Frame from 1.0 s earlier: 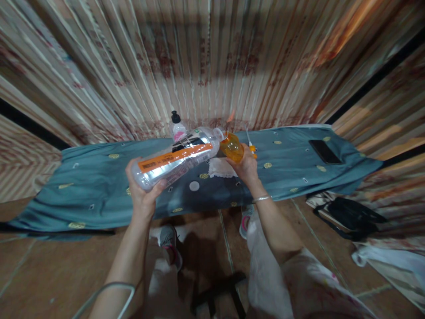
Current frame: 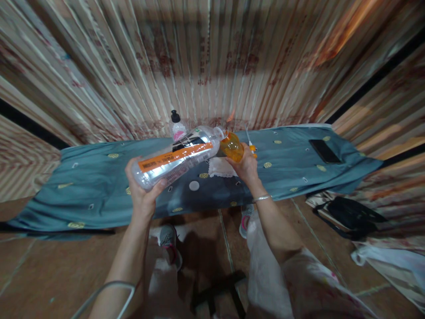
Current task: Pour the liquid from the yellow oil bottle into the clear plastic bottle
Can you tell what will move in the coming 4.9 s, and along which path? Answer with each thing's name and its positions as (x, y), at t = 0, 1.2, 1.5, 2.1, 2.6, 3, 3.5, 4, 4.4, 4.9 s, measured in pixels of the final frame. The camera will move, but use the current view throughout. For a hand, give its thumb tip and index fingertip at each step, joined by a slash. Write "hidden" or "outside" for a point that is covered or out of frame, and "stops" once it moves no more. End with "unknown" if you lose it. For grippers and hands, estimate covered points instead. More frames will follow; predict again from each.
large clear plastic bottle with orange label: (175, 159) (174, 160) (175, 160) (176, 159) (178, 160) (178, 161) (180, 163) (181, 162) stops
left hand: (166, 181)/(139, 159) (167, 181)/(140, 159) (167, 181)/(140, 158) (168, 181)/(140, 159) (170, 180)/(141, 159) (170, 181)/(142, 160) (171, 182)/(143, 160) (173, 179)/(145, 159) stops

